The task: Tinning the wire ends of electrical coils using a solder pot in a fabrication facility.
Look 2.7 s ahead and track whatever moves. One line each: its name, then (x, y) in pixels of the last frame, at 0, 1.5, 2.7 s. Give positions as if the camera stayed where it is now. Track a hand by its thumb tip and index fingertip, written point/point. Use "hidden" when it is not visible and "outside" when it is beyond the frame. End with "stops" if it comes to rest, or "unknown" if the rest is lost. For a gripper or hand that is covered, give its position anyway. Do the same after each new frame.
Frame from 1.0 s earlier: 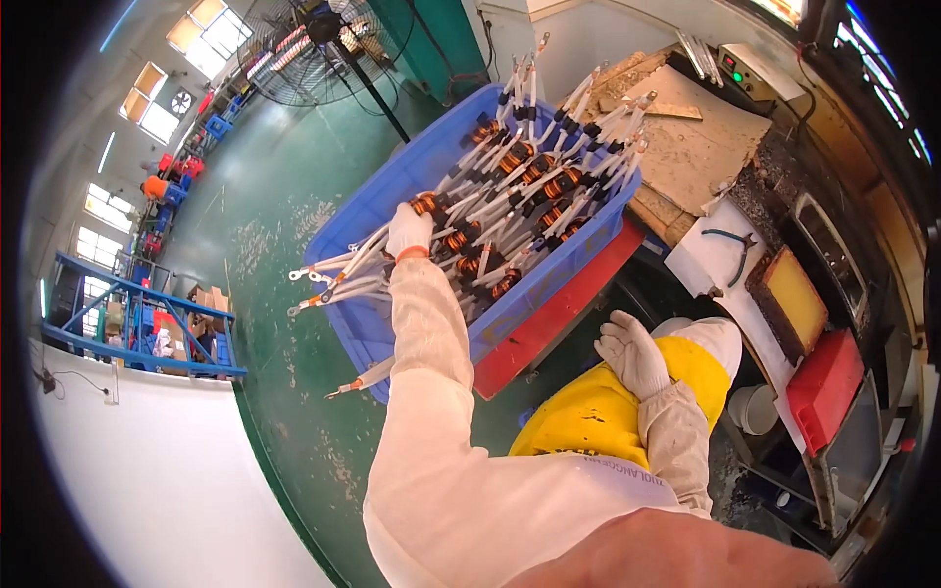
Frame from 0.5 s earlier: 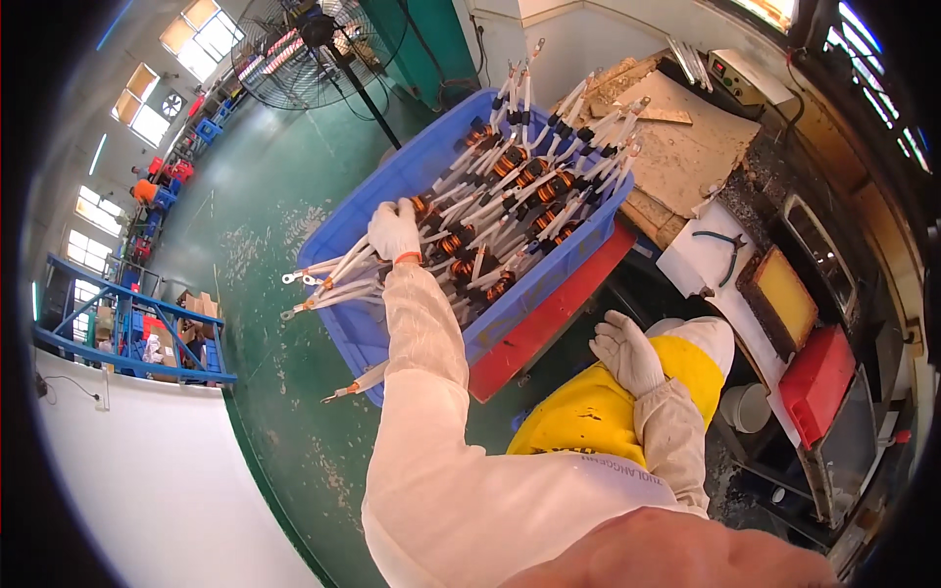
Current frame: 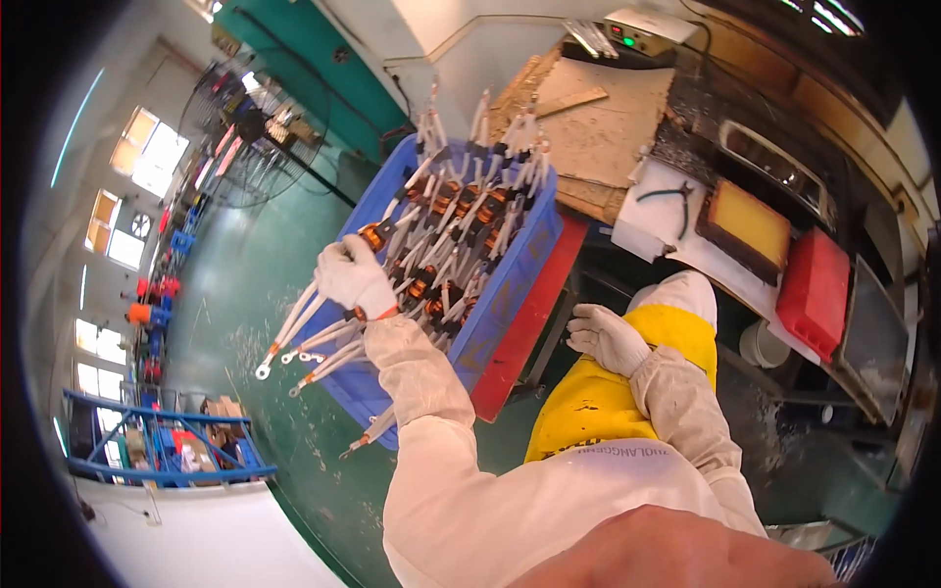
copper coil with white wire leads: (372, 237) (679, 338) (669, 344)
left hand: (343, 240)/(344, 253) (623, 323)/(625, 317) (598, 277)/(603, 281)
right hand: (594, 312)/(577, 311) (667, 354)/(689, 319) (657, 360)/(679, 322)

